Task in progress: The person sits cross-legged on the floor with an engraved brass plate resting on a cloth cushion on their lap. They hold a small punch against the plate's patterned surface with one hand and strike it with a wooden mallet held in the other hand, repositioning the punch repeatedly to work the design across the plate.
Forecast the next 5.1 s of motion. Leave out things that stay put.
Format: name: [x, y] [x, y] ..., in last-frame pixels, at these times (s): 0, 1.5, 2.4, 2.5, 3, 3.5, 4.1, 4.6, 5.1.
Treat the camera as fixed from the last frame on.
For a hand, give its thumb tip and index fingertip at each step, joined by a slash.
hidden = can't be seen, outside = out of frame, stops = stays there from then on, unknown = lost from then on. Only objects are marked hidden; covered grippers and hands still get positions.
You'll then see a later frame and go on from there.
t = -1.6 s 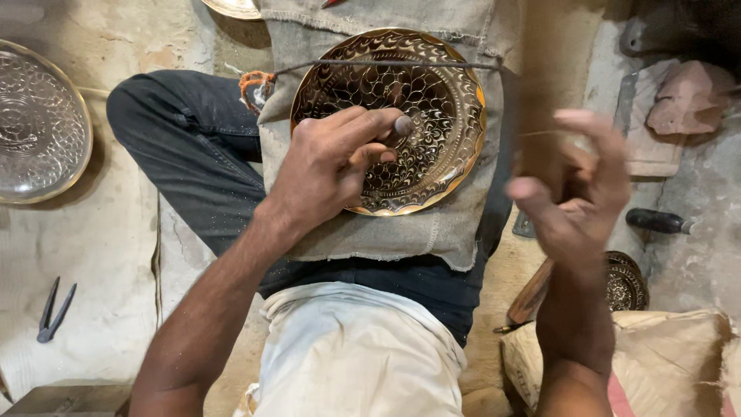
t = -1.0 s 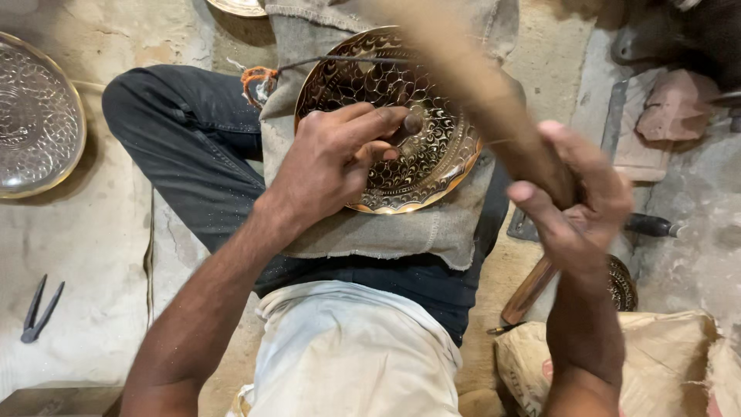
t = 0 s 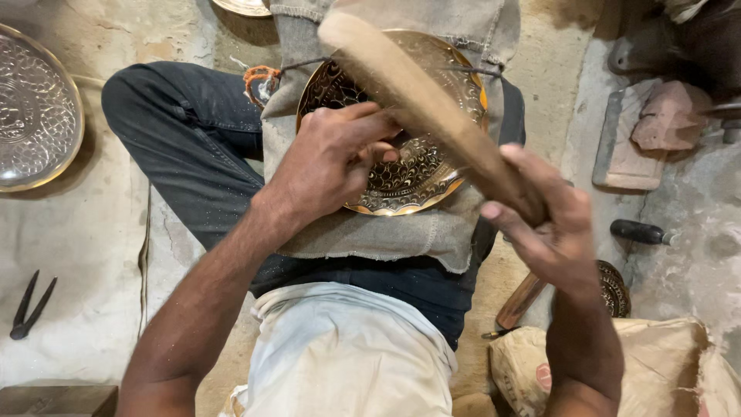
small metal punch: [402, 137] [435, 173] [439, 177] [439, 178] [435, 177] [436, 174] [441, 171] [440, 164] [444, 161]
flat wooden mallet stick: [434, 118] [534, 243] [506, 248] [467, 219] [534, 247] [491, 230] [506, 220] [493, 223] [540, 232]
left hand: [376, 149]/[409, 113] [409, 182]/[453, 159] [407, 187]/[452, 168] [408, 187]/[453, 168] [404, 185]/[445, 166] [406, 177]/[445, 164] [399, 168]/[452, 157] [403, 168]/[452, 155] [413, 168]/[453, 146]
right hand: [493, 203]/[526, 148] [454, 283]/[459, 272] [459, 285]/[463, 270] [427, 288]/[433, 271] [460, 289]/[466, 272] [450, 288]/[448, 282] [467, 285]/[462, 270] [473, 292]/[466, 277] [487, 280]/[481, 267]

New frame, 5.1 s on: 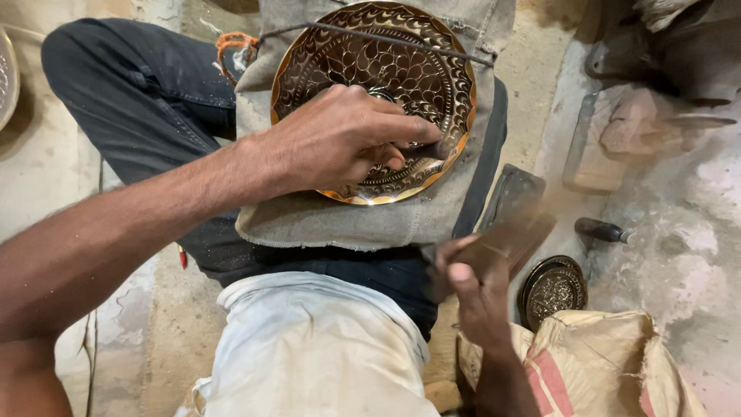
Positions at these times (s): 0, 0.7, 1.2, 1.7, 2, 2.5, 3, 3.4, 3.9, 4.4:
small metal punch: [428, 149] [429, 150] [422, 153] [397, 105] [375, 129] [373, 126] [378, 127] stops
flat wooden mallet stick: [515, 226] [514, 218] [462, 190] [535, 157] [508, 97] [487, 95] [423, 98] [423, 105] [468, 95] [483, 97]
left hand: [396, 155]/[439, 134] [391, 155]/[438, 135] [387, 154]/[436, 137] [392, 134]/[419, 99] [368, 148]/[379, 110] [362, 145]/[372, 111] [367, 140]/[381, 114] [364, 147]/[383, 107] [357, 146]/[388, 114] [368, 136]/[391, 105]
right hand: [462, 271]/[456, 259] [484, 271]/[481, 245] [438, 264]/[446, 251] [476, 243]/[526, 225] [487, 188]/[534, 139] [492, 172]/[527, 106] [478, 179]/[506, 115] [474, 189]/[488, 126] [496, 188]/[520, 126] [504, 180]/[541, 128]

